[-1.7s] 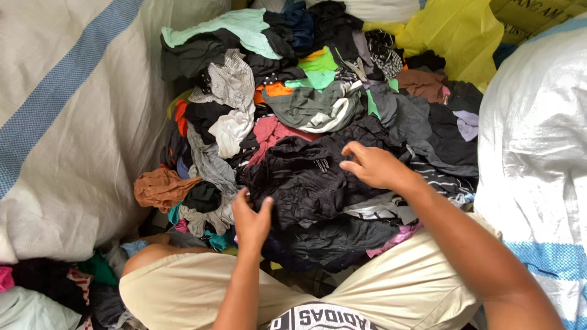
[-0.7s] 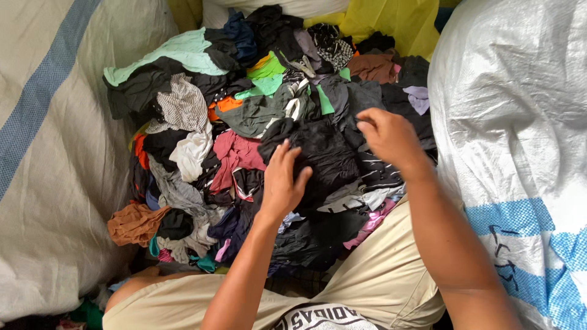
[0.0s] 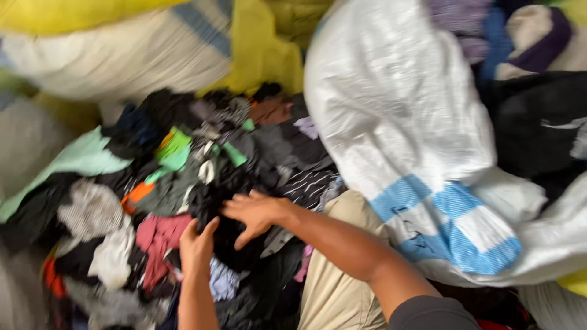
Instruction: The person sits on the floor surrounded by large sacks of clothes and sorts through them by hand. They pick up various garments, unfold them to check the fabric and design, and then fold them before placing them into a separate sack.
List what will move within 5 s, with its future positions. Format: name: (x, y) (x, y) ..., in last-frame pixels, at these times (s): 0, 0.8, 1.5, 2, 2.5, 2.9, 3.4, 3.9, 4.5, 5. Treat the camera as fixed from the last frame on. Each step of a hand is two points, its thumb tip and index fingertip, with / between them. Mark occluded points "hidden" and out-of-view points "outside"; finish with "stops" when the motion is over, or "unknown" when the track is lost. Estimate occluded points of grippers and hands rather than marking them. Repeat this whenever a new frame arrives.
black garment: (229, 229) (315, 179) (488, 10) (490, 2) hidden hidden hidden hidden hidden hidden
light gray top with black stripes: (278, 239) (278, 239) (278, 239) (278, 239) (278, 239) (278, 239) (230, 229) (250, 241) (263, 221) (260, 213)
left hand: (216, 221)/(212, 220) (237, 234)/(230, 214) (253, 258)/(235, 232) (256, 254)/(243, 231) (223, 296)/(216, 283) (211, 297)/(203, 273) (238, 289)/(228, 284) (258, 284)/(250, 287) (235, 281)/(230, 284) (257, 258)/(254, 239)
right hand: (233, 248)/(218, 212) (326, 180)/(321, 147) (440, 22)/(466, 28) (453, 23)/(478, 33) (306, 53)/(304, 46) (253, 244)/(250, 228) (242, 205)/(237, 204) (302, 228)/(302, 215) (273, 162)/(274, 165) (256, 161)/(257, 156)

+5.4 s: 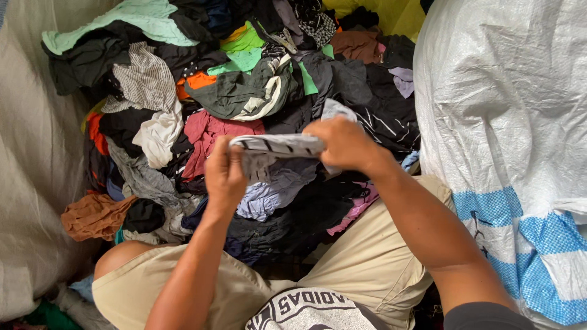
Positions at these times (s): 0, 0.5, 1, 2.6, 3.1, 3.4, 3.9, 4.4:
light gray top with black stripes: (280, 149) (295, 106) (189, 105) (87, 178) (92, 94) (160, 109) (233, 124) (236, 123)
left hand: (239, 147)/(249, 146) (177, 138)/(184, 144) (211, 157)/(117, 48) outside unknown
right hand: (317, 153)/(306, 138) (363, 58)/(373, 52) (219, 96)/(188, 97) (192, 195)/(196, 184) outside unknown

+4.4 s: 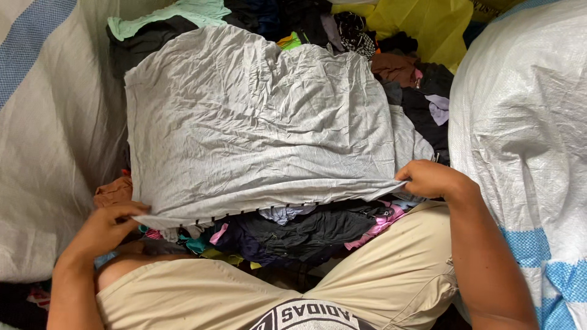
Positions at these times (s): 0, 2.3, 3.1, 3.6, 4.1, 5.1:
light gray top with black stripes: (266, 128) (243, 150) (243, 149) (244, 147) (265, 92) (289, 120)
left hand: (139, 221)/(148, 215) (137, 197)/(160, 169) (258, 231)/(256, 229) (210, 238)/(217, 233) (39, 60)/(9, 3) (181, 201)/(163, 197)
right hand: (415, 186)/(412, 192) outside (290, 132)/(290, 119) (353, 115)/(355, 121) outside (399, 149)/(419, 147)

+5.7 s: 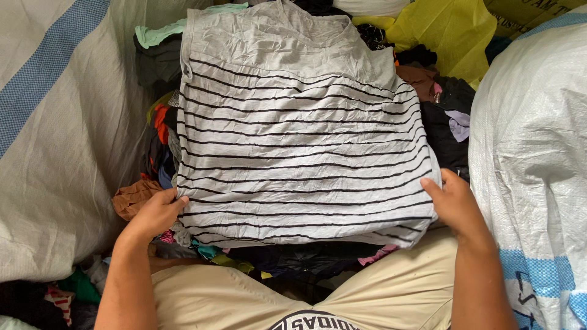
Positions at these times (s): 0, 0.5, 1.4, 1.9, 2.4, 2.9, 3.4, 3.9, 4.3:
light gray top with black stripes: (303, 133) (302, 138) (302, 135) (281, 132) (284, 174) (252, 84) (323, 174) (295, 164) (295, 168)
left hand: (187, 197)/(181, 193) (186, 216)/(165, 223) (190, 197)/(185, 194) (347, 207)/(361, 198) (194, 298)/(182, 308) (68, 242)/(6, 157) (255, 294)/(259, 305) (206, 179)/(194, 170) (203, 174)/(188, 157)
right hand: (424, 180)/(424, 181) (428, 201)/(442, 212) (431, 180)/(429, 181) (377, 179)/(373, 173) (397, 121)/(388, 128) outside (562, 95)/(554, 95) (383, 87)/(389, 80) (309, 76)/(286, 65)

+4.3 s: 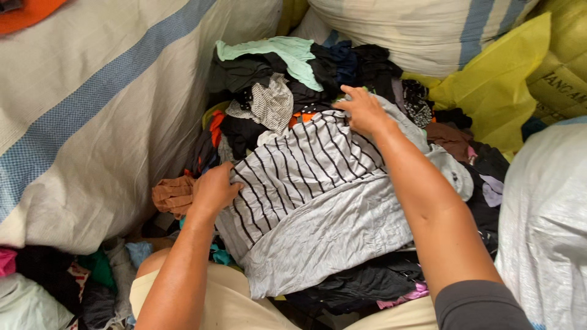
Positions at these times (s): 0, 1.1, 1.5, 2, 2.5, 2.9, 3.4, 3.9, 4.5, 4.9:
light gray top with black stripes: (326, 197) (355, 220) (358, 212) (399, 206) (391, 198) (387, 202) (397, 211) (399, 199) (371, 215) (354, 200)
left hand: (241, 183)/(230, 165) (263, 251)/(256, 234) (239, 235)/(240, 239) (345, 232)/(351, 236) (329, 227)/(309, 221) (307, 240)/(307, 236) (343, 253)/(340, 231) (334, 249)/(333, 236) (346, 250)/(338, 233) (355, 232)/(336, 215)
right hand: (355, 115)/(336, 101) (398, 192)/(408, 171) (438, 184)/(453, 170) (445, 189)/(454, 176) (400, 211)/(401, 210) (337, 258)/(332, 250) (411, 204)/(423, 186) (367, 234)/(355, 214) (374, 213)/(382, 195) (374, 224)/(368, 184)

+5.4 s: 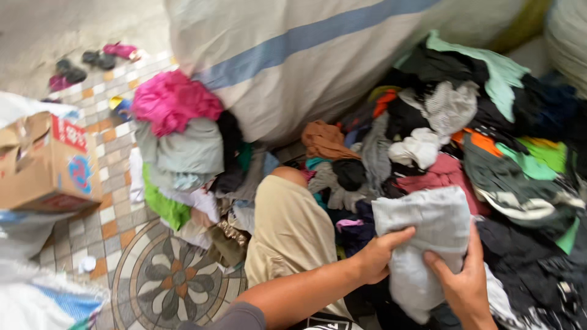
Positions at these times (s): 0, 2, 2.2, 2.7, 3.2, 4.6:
light gray garment with black lettering: outside outside outside (471, 246) (527, 265) (437, 213)
left hand: (413, 231)/(427, 226) (266, 70)/(241, 72) (416, 131)/(425, 99) (411, 225)/(423, 213) (463, 261)/(466, 236) (380, 126)/(390, 119)
right hand: (429, 254)/(468, 218) (505, 280)/(508, 264) (492, 250)/(500, 242) (490, 257)/(486, 250) outside (493, 295)/(498, 269)

